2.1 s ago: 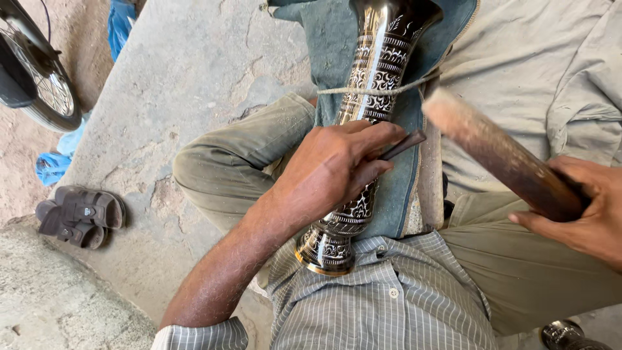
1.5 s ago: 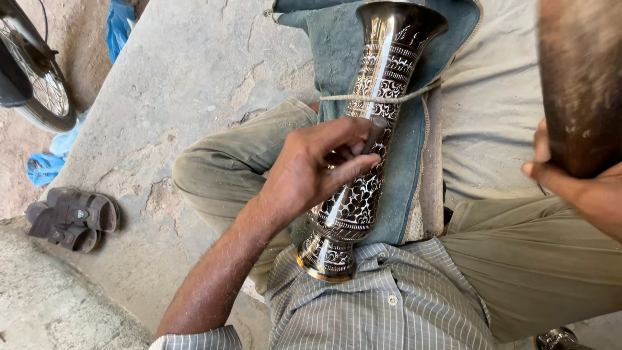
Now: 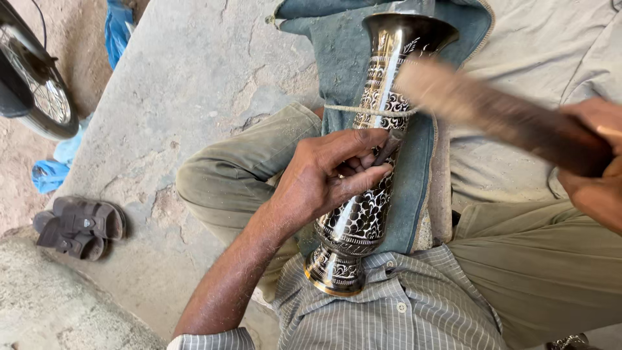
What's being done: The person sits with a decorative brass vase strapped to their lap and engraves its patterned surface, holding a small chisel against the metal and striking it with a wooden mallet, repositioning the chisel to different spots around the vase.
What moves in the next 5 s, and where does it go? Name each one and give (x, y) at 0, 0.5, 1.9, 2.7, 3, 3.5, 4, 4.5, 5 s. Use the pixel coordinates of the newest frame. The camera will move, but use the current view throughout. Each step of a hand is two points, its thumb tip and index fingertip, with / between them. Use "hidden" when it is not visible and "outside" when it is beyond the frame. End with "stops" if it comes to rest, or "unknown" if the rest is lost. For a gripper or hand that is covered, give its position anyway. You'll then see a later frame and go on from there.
small metal chisel: (386, 151) (388, 153) (369, 152) (301, 182) (253, 175) (301, 161) (360, 182) (327, 177) (296, 174)
wooden mallet stick: (505, 119) (532, 96) (563, 75) (519, 145) (516, 141) (528, 186) (525, 159) (492, 148) (428, 184)
left hand: (386, 176)/(387, 133) (388, 175)/(392, 133) (377, 180)/(365, 144) (309, 189)/(297, 159) (265, 180)/(248, 166) (315, 168)/(311, 150) (365, 200)/(356, 169) (338, 187)/(323, 168) (305, 175)/(299, 159)
right hand: (563, 155)/(545, 140) (570, 162)/(561, 148) (546, 147)/(553, 127) (482, 219)/(469, 179) (481, 199)/(474, 162) (511, 231)/(481, 177) (470, 243)/(473, 197) (452, 228)/(446, 185) (408, 251)/(402, 208)

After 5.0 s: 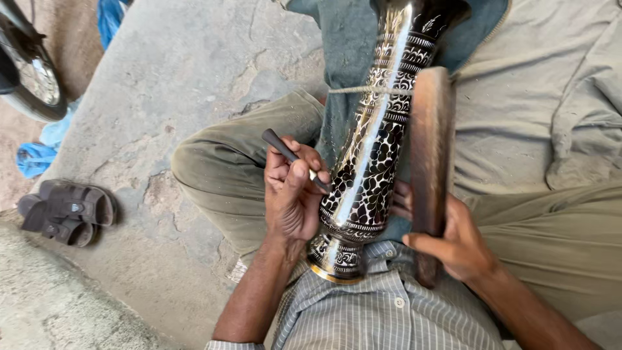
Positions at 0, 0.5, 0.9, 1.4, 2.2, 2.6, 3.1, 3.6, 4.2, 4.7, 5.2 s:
small metal chisel: (296, 160) (381, 154) (394, 161) (387, 158) (391, 163) (392, 168) (397, 167) (398, 166) (376, 152) (387, 156) (389, 149)
wooden mallet stick: (430, 175) (567, 141) (593, 106) (572, 88) (514, 150) (514, 166) (537, 146) (604, 187) (528, 120) (513, 148) (512, 131)
left hand: (305, 161)/(300, 145) (382, 180)/(379, 145) (392, 182)/(393, 139) (386, 187)/(389, 141) (388, 191)/(397, 145) (389, 192)/(400, 148) (390, 192)/(402, 146) (391, 191)/(407, 145) (378, 180)/(384, 139) (385, 184)/(394, 139) (387, 176)/(396, 131)
right hand: (407, 243)/(402, 199) (497, 227)/(518, 178) (533, 180)/(539, 157) (571, 178)/(562, 157) (562, 188)/(556, 167) (561, 189)/(557, 171) (563, 191)/(561, 176) (562, 187)/(561, 190) (562, 176)/(551, 168) (555, 181)/(559, 169) (562, 166)/(556, 148)

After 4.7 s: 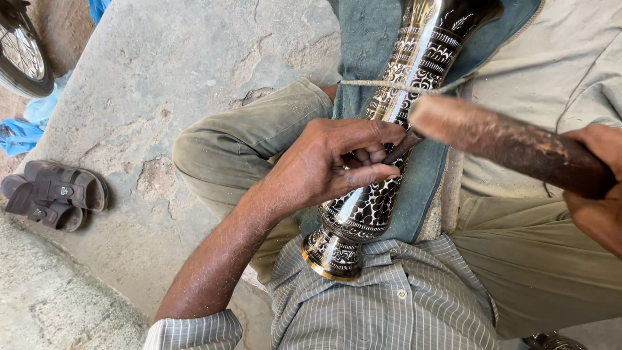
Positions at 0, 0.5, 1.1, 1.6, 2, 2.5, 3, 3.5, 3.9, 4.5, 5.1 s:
small metal chisel: (398, 150) (400, 143) (401, 140) (400, 138) (403, 143) (393, 136) (394, 132) (394, 130) (395, 128) (397, 130) (399, 133)
wooden mallet stick: (513, 146) (516, 128) outside outside (566, 90) outside (534, 95) (536, 101) (601, 47) (603, 41) (555, 103)
left hand: (394, 179)/(406, 132) (397, 171)/(409, 125) (398, 170)/(409, 120) (397, 167)/(406, 119) (399, 171)/(407, 125) (395, 167)/(401, 123) (393, 165)/(396, 126) (395, 162)/(398, 117) (395, 160)/(398, 114) (398, 160)/(403, 117) (399, 163)/(406, 117)
right hand: (553, 180)/(557, 169) (563, 166)/(558, 148) (573, 171)/(569, 143) (575, 155)/(573, 153) (583, 151)/(581, 152) (594, 155)/(593, 155) (593, 131)/(593, 132) (595, 123)/(596, 124) (598, 122)/(600, 123) (598, 120)/(601, 122) (604, 115)/(608, 117)

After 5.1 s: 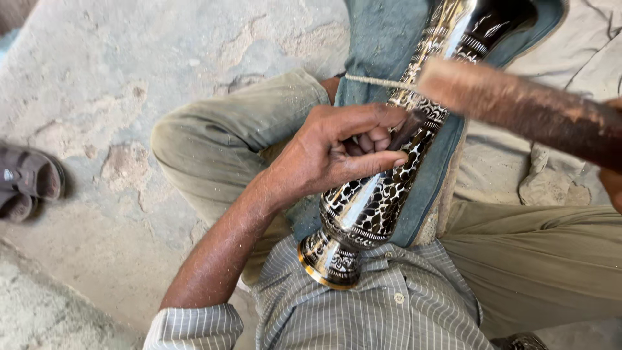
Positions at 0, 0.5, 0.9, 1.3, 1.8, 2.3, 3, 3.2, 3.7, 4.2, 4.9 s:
small metal chisel: (402, 134) (400, 122) (396, 119) (402, 118) (374, 152) (410, 188) (421, 218) (413, 211) (402, 145) (402, 154) (381, 124)
wooden mallet stick: (530, 112) outside outside outside (572, 160) (555, 246) (520, 257) (485, 249) (569, 222) (589, 129) (529, 82)
left hand: (400, 164)/(411, 118) (396, 153)/(403, 107) (396, 152)/(403, 107) (398, 150)/(408, 109) (378, 182)/(381, 143) (396, 213)/(425, 178) (406, 234)/(443, 212) (411, 223)/(436, 198) (394, 177)/(406, 133) (395, 183)/(408, 138) (383, 158)/(385, 111)
right hand: (571, 126)/(574, 128) (583, 144)/(588, 147) (584, 118)/(590, 121) outside (534, 183)/(557, 148) (495, 255)/(519, 227) (493, 277)/(513, 267) (476, 286)/(490, 264) (529, 227)/(546, 215) (548, 161)/(555, 161) (567, 145)/(575, 141)

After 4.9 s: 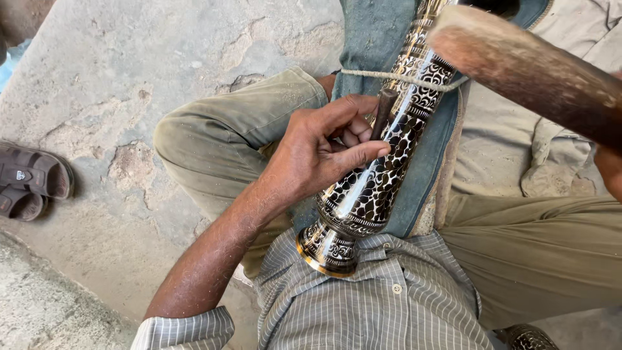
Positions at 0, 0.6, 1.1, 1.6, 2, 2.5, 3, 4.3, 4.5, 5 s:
small metal chisel: (380, 119) (376, 122) (383, 131) (380, 131) (380, 134) (383, 138) (384, 141) (391, 150) (396, 151) (400, 159)
wooden mallet stick: (533, 78) (595, 46) (544, 74) (559, 91) (488, 104) (542, 104) (539, 119) (479, 128) (465, 138) (472, 152)
left hand: (383, 152)/(384, 105) (383, 156)/(378, 117) (391, 160)/(376, 136) (380, 162)/(382, 114) (379, 162)/(384, 115) (380, 162)/(386, 118) (379, 165)/(388, 122) (388, 172)/(394, 134) (392, 174)/(401, 135) (394, 174)/(406, 139)
right hand: (573, 140)/(581, 136) (568, 101)/(570, 84) (554, 143)/(553, 119) (543, 149)/(528, 120) (531, 151)/(517, 128) (518, 162)/(508, 140) (517, 167)/(510, 146) (502, 171)/(511, 172) (492, 182)/(501, 191) (474, 199)/(488, 187)

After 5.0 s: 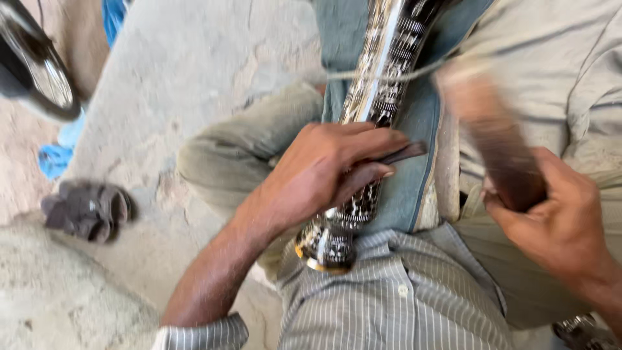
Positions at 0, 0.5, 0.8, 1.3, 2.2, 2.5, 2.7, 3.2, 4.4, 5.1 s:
small metal chisel: (397, 156) (333, 161) (334, 167) (332, 161) (334, 160) (333, 158) (334, 158) (331, 158) (374, 154) (389, 178)
wooden mallet stick: (494, 138) (474, 96) (443, 107) (439, 116) (440, 116) (440, 110) (447, 111) (443, 99) (563, 159) (460, 194)
left hand: (392, 171)/(401, 135) (353, 169)/(328, 156) (353, 168)/(327, 147) (353, 166)/(331, 147) (351, 164)/(331, 141) (351, 165)/(332, 138) (352, 164)/(333, 140) (349, 162)/(330, 142) (370, 178)/(379, 139) (386, 192)/(407, 165)
right hand: (504, 189)/(517, 174) (549, 144)/(545, 120) (546, 125)/(518, 87) (549, 127)/(515, 81) (540, 132)/(507, 83) (561, 136)/(530, 90) (555, 128)/(525, 90) (547, 124)/(520, 83) (506, 208)/(525, 171) (461, 240)/(478, 220)

